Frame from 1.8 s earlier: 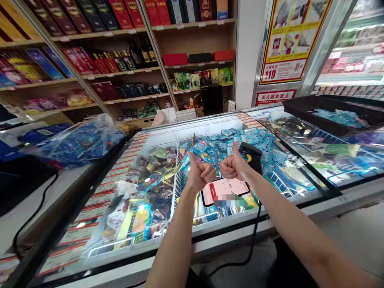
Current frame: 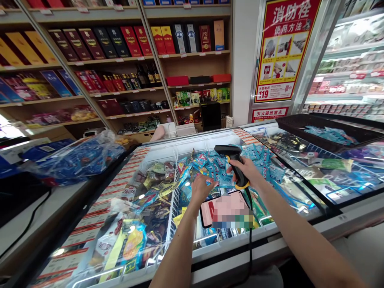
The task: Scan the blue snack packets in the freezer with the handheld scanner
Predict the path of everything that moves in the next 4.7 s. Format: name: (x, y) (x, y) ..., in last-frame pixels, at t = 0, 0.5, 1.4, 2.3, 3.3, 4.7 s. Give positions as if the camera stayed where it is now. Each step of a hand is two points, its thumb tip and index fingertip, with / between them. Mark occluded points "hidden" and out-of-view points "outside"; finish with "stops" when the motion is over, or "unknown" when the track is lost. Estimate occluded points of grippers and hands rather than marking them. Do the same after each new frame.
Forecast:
black handheld barcode scanner: (233, 157) (243, 155) (226, 170) (222, 170) (221, 174) (228, 162)
blue snack packet: (208, 178) (207, 172) (200, 167) (201, 166) (200, 168) hidden
left hand: (218, 182)/(213, 184) (199, 170)/(198, 172) (194, 170)/(192, 169) (196, 169)/(194, 168) (192, 170)/(191, 171) unknown
right hand: (232, 161)/(233, 162) (240, 163)/(239, 161) (230, 181)/(233, 182) (228, 181)/(228, 177) (228, 182)/(225, 174) (231, 171)/(233, 165)

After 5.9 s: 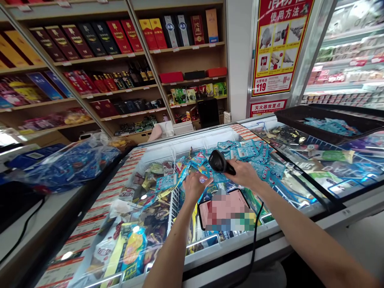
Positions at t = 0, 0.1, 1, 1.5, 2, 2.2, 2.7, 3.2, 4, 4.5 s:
black handheld barcode scanner: (221, 163) (220, 163) (213, 161) (219, 170) (218, 172) (218, 172) (217, 172) (217, 172) (221, 166) (224, 163)
blue snack packet: (203, 176) (202, 176) (195, 168) (198, 169) (197, 170) (197, 170) (196, 170) (197, 170) (182, 175) (173, 175)
left hand: (211, 179)/(207, 180) (208, 179)/(205, 181) (190, 172)/(188, 171) (191, 173)/(189, 172) (191, 173)/(188, 171) (191, 173)/(188, 171) (191, 173)/(188, 171) (191, 173)/(189, 171) (174, 177)/(173, 176) (173, 176)/(166, 173)
right hand: (225, 172)/(225, 163) (224, 173)/(225, 163) (225, 167)/(218, 159) (228, 174)/(225, 167) (227, 176)/(225, 170) (226, 177)/(225, 170) (225, 177)/(224, 171) (224, 177)/(225, 171) (229, 173)/(228, 165) (230, 170)/(232, 164)

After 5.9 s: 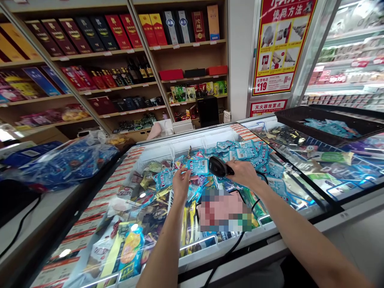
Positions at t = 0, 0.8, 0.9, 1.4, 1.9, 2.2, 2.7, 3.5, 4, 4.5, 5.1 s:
blue snack packet: (199, 166) (198, 166) (199, 167) (199, 167) (199, 166) (199, 166) (199, 167) (194, 166) (167, 174) (163, 178) (163, 178)
left hand: (192, 170)/(189, 171) (193, 171)/(191, 171) (193, 171)/(191, 171) (193, 171)/(191, 171) (193, 171)/(191, 171) (193, 171)/(191, 171) (193, 171)/(191, 172) (186, 170)/(184, 170) (173, 174)/(167, 169) (189, 176)/(187, 171) (206, 180)/(208, 174)

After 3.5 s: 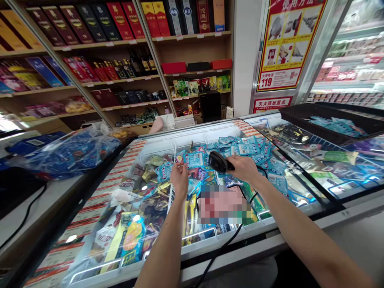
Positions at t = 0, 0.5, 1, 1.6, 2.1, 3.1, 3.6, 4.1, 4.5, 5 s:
blue snack packet: (194, 160) (168, 167) (164, 170) (164, 170) (164, 170) (164, 170) (164, 170) (164, 170) (164, 170) hidden
blue snack packet: hidden hidden hidden (199, 170) (194, 167) (196, 163) (197, 162) (197, 161) (191, 160) (172, 166)
left hand: (186, 164)/(185, 163) (174, 167)/(168, 162) (189, 169)/(187, 165) (206, 173)/(208, 168) (197, 168)/(191, 159) (192, 168)/(190, 158) (192, 168)/(190, 158) (192, 168)/(191, 158) (187, 167)/(184, 156) (181, 167)/(177, 159)

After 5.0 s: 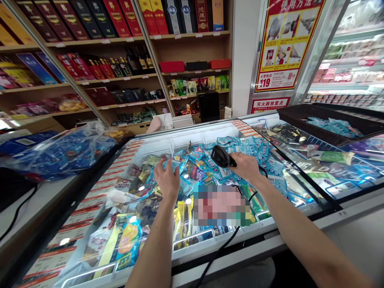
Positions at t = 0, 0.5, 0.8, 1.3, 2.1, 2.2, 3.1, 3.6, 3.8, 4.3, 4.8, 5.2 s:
black handheld barcode scanner: (223, 158) (223, 157) (222, 158) (222, 158) (221, 159) (221, 159) (220, 161) (219, 163) (217, 164) (217, 165) (216, 165) (222, 158)
blue snack packet: hidden hidden hidden (203, 169) (197, 167) (196, 166) (199, 166) (197, 160) (196, 161) (197, 162) (197, 161) (176, 161)
left hand: (179, 168)/(175, 159) (193, 169)/(193, 163) (209, 173)/(212, 163) (209, 172)/(210, 162) (201, 170)/(197, 159) (201, 170)/(195, 158) (198, 172)/(195, 161) (193, 166)/(192, 156) (193, 165)/(192, 155) (193, 166)/(193, 156) (194, 166)/(193, 156) (176, 166)/(169, 156)
right hand: (229, 164)/(229, 157) (229, 164)/(230, 157) (229, 164)/(230, 157) (229, 164)/(230, 157) (228, 166)/(229, 159) (228, 166)/(229, 159) (227, 167)/(227, 160) (226, 169)/(225, 161) (225, 170)/(224, 162) (225, 171)/(223, 163) (224, 171)/(223, 163) (228, 165)/(229, 157)

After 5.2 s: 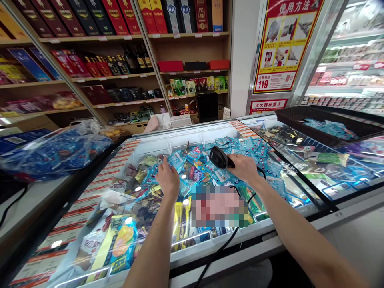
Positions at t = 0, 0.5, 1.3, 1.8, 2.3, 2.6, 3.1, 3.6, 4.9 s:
black handheld barcode scanner: (221, 159) (222, 158) (222, 158) (219, 161) (216, 165) (215, 166) (215, 166) (218, 161) (221, 158)
blue snack packet: hidden hidden (198, 167) (195, 162) (195, 162) (194, 162) (195, 162) (191, 160) (179, 162)
left hand: (174, 166)/(167, 156) (187, 168)/(188, 165) (199, 170)/(196, 165) (192, 168)/(185, 155) (190, 168)/(188, 155) (191, 168)/(188, 155) (191, 168)/(188, 155) (187, 167)/(183, 154) (210, 178)/(214, 170)
right hand: (226, 166)/(228, 158) (227, 165)/(229, 158) (227, 165)/(228, 157) (226, 168)/(226, 161) (224, 170)/(223, 163) (223, 172)/(222, 164) (223, 171)/(222, 165) (225, 168)/(225, 160) (227, 165)/(228, 157)

